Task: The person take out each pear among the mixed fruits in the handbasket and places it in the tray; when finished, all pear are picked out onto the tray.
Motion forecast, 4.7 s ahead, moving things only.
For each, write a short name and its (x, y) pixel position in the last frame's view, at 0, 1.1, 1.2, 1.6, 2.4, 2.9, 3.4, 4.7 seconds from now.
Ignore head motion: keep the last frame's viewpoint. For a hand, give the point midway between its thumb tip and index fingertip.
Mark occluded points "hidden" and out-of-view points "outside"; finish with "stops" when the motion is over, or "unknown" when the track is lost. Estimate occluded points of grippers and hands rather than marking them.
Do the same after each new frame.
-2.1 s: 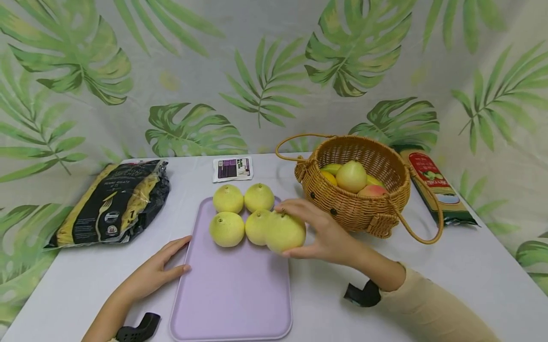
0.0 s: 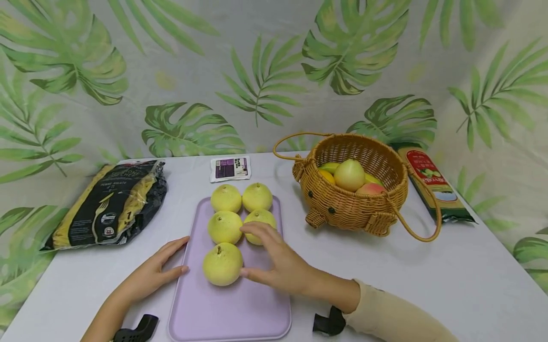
right hand: (246, 248) (383, 141) (382, 142) (369, 151) (356, 154) (352, 155) (350, 162) (349, 162)

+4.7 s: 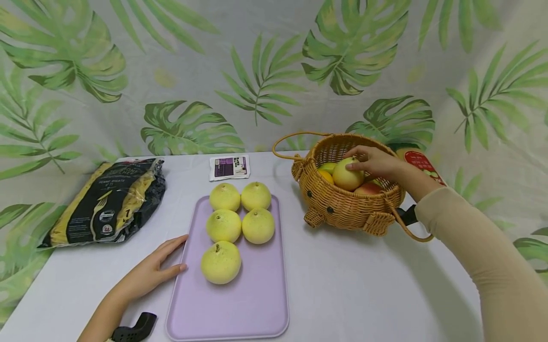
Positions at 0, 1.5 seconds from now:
yellow pear: (348, 174) (307, 216)
right hand: (348, 162) (312, 206)

